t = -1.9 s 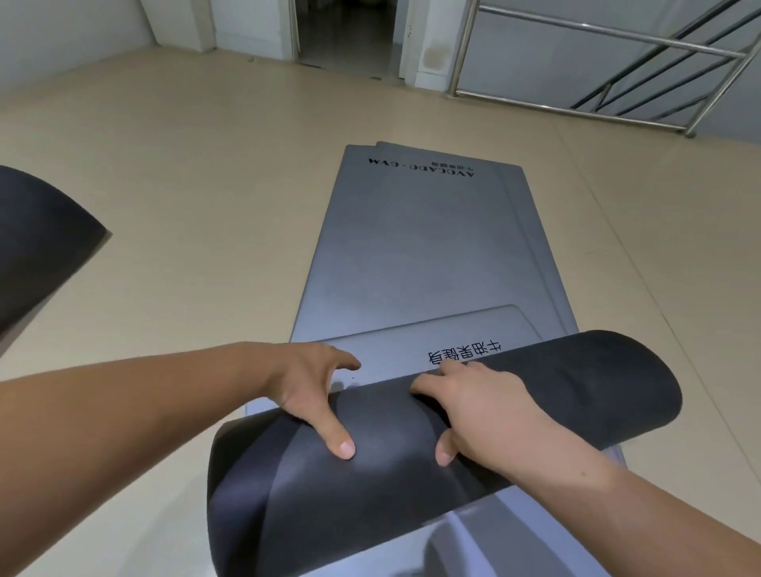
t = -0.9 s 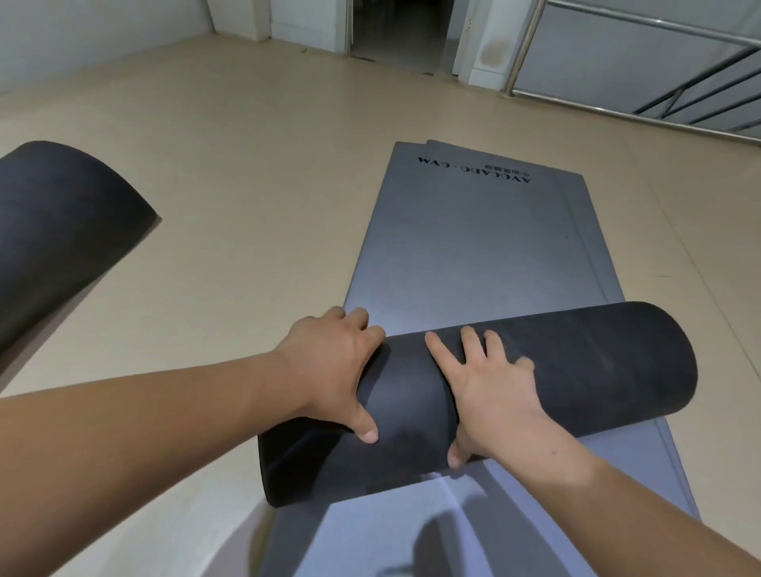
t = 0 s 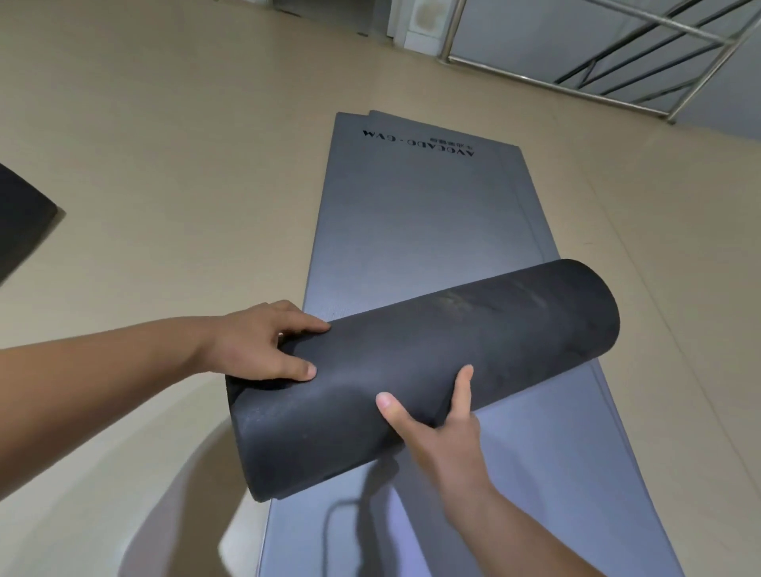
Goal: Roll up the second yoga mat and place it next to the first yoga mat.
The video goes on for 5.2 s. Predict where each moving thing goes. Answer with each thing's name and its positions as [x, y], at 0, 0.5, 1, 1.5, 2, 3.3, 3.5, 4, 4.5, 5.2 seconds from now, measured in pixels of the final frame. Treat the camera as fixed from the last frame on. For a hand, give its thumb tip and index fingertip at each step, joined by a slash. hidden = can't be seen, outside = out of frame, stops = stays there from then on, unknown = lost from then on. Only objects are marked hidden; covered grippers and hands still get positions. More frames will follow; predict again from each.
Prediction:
grey and black yoga mat: [428, 369] [395, 369] [142, 386] outside outside outside outside outside outside outside
left hand: [318, 375]/[334, 331] [300, 391]/[302, 336] [114, 530]/[63, 498] outside outside outside outside outside outside outside

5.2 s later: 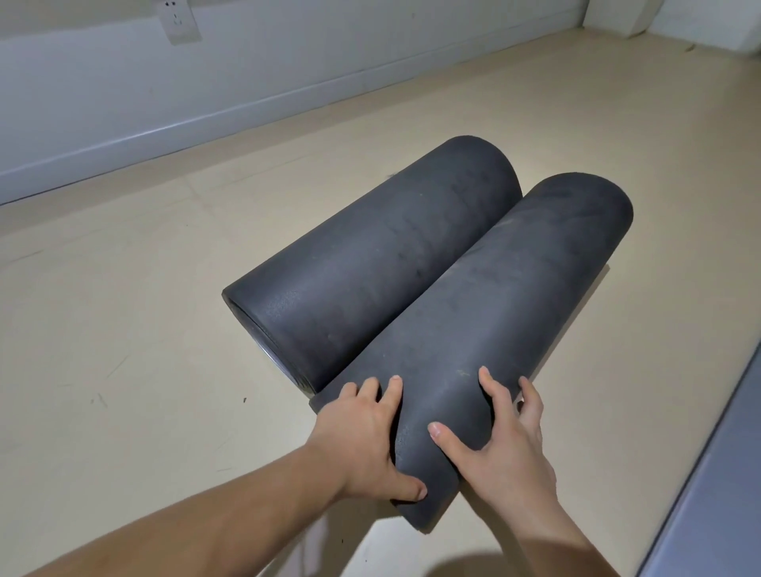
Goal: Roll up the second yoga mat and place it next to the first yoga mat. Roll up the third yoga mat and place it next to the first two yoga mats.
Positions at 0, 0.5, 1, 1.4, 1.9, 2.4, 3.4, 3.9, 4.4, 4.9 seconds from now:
grey and black yoga mat: [487, 321] [492, 329] [490, 325] [483, 310] [496, 319] [499, 323] [645, 345] stops
grey and black yoga mat: [719, 494] [719, 494] [719, 494] [719, 494] [719, 494] [719, 494] [719, 494] [719, 494] [719, 494] outside
left hand: [425, 492]/[395, 371] [415, 419]/[387, 349] [451, 466]/[402, 357] [414, 434]/[401, 366] [419, 465]/[386, 342] [421, 424]/[389, 335] outside outside outside outside
right hand: [431, 426]/[483, 367] [460, 420]/[497, 376] [455, 404]/[516, 355] [430, 401]/[480, 336] [424, 419]/[474, 362] [459, 420]/[500, 376] outside outside outside outside

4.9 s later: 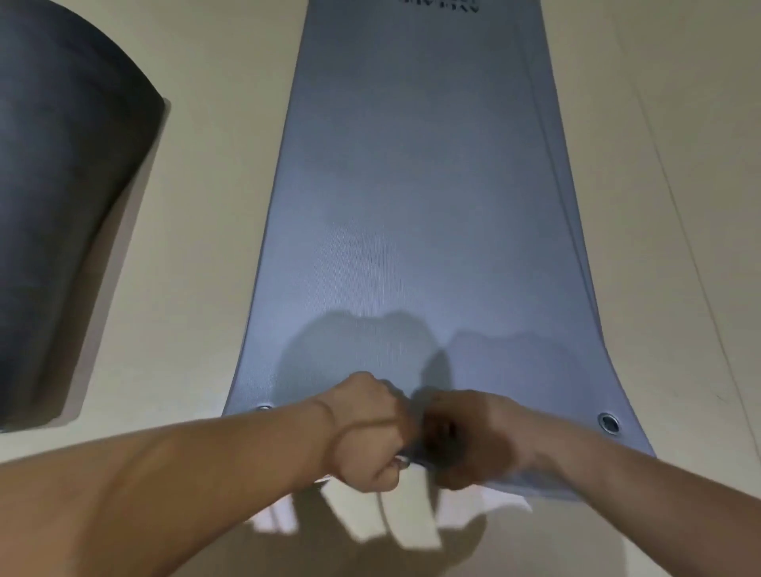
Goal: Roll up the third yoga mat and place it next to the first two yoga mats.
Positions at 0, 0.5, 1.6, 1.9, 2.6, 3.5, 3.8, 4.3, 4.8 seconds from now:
grey and black yoga mat: [422, 202] [425, 143] [436, 162] [433, 156] [424, 186] [418, 173] [416, 181] [404, 236] [404, 224]
left hand: [398, 458]/[386, 435] [389, 199]/[383, 190] [352, 365]/[392, 276] [359, 339]/[391, 258] [342, 363]/[381, 336] [368, 316]/[366, 242] [362, 325]/[364, 269] [359, 323]/[350, 271] [363, 350]/[361, 256]
right hand: [442, 481]/[440, 441] [443, 373]/[458, 262] [458, 316]/[437, 267] [455, 350]/[453, 264] [495, 369]/[452, 324] [436, 324]/[434, 229] [453, 321]/[433, 258] [461, 333]/[424, 277] [431, 298]/[425, 258]

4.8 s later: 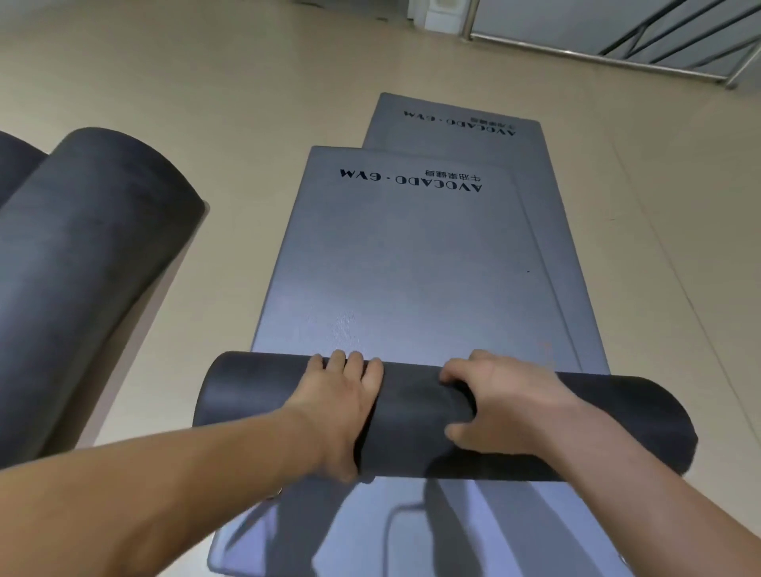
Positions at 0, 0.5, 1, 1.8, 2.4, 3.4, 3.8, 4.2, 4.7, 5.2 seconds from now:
grey and black yoga mat: [416, 339] [420, 326] [416, 313] [412, 363] [419, 344] [417, 372] [422, 340] [416, 314] [402, 302] [421, 381]
left hand: [368, 477]/[371, 367] [343, 428]/[369, 345] [360, 403]/[372, 317] [343, 423]/[359, 371] [343, 426]/[355, 332] [334, 451]/[350, 362] [325, 396]/[351, 315] [344, 388]/[332, 289] [330, 368]/[328, 290] [363, 454]/[352, 395]
right hand: [443, 428]/[437, 378] [434, 417]/[427, 319] [428, 400]/[438, 311] [441, 404]/[424, 339] [432, 421]/[434, 319] [412, 381]/[415, 313] [390, 381]/[393, 309] [392, 350]/[379, 269] [388, 360]/[381, 266] [441, 413]/[393, 332]

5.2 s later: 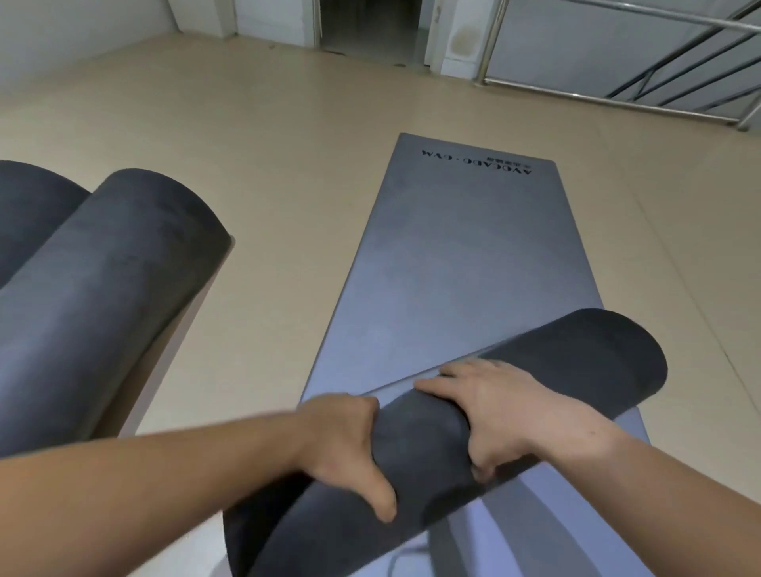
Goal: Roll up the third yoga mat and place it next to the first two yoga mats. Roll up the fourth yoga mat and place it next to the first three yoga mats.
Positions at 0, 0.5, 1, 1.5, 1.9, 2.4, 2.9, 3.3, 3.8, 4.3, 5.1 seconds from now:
grey and black yoga mat: [452, 434] [433, 399] [423, 378] [412, 378] [370, 366] [225, 359] [186, 360] [182, 355] [183, 349] [193, 333] [193, 333]
left hand: [394, 516]/[378, 446] [363, 459]/[357, 381] [329, 456]/[341, 342] [322, 449]/[334, 341] [320, 472]/[293, 357] [215, 481]/[140, 419] [146, 467]/[99, 409] [133, 457]/[93, 422] [137, 425]/[115, 383] [194, 387]/[204, 362] outside/[437, 567]
right hand: [473, 470]/[420, 379] [393, 420]/[411, 324] [379, 378]/[391, 325] [386, 400]/[472, 370] unknown

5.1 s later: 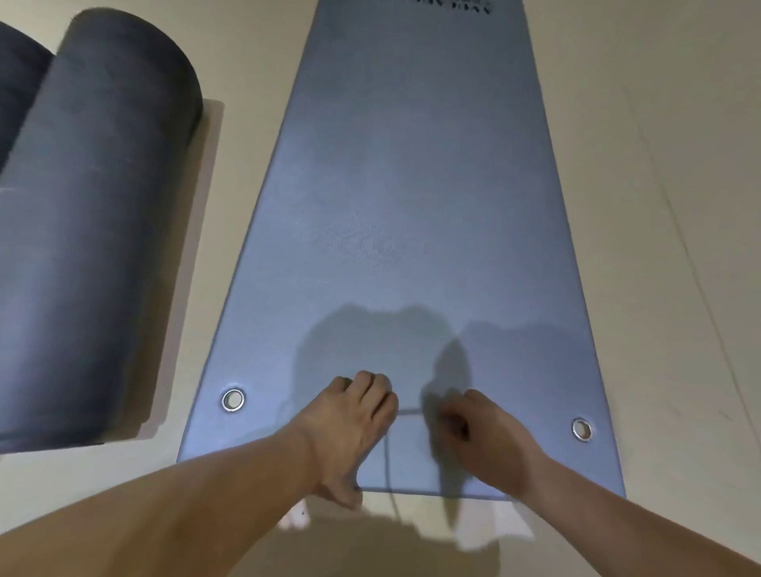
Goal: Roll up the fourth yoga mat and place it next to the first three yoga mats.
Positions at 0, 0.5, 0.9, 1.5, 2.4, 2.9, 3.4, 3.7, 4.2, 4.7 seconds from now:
grey and black yoga mat: [416, 208] [414, 216] [404, 180] [407, 199] [416, 191] [397, 252] [398, 255] [398, 247] [393, 234] [364, 240]
left hand: [361, 491]/[376, 406] [371, 461]/[377, 426] [380, 340]/[363, 345] [380, 282]/[368, 296] [340, 356]/[381, 255] unknown
right hand: [444, 425]/[452, 437] [420, 511]/[436, 465] [459, 349]/[475, 369] [426, 372]/[449, 317] [419, 377]/[423, 257] [442, 484]/[402, 385] [449, 404]/[400, 362] [419, 344]/[411, 261] [420, 398]/[393, 283] [431, 354]/[378, 298]

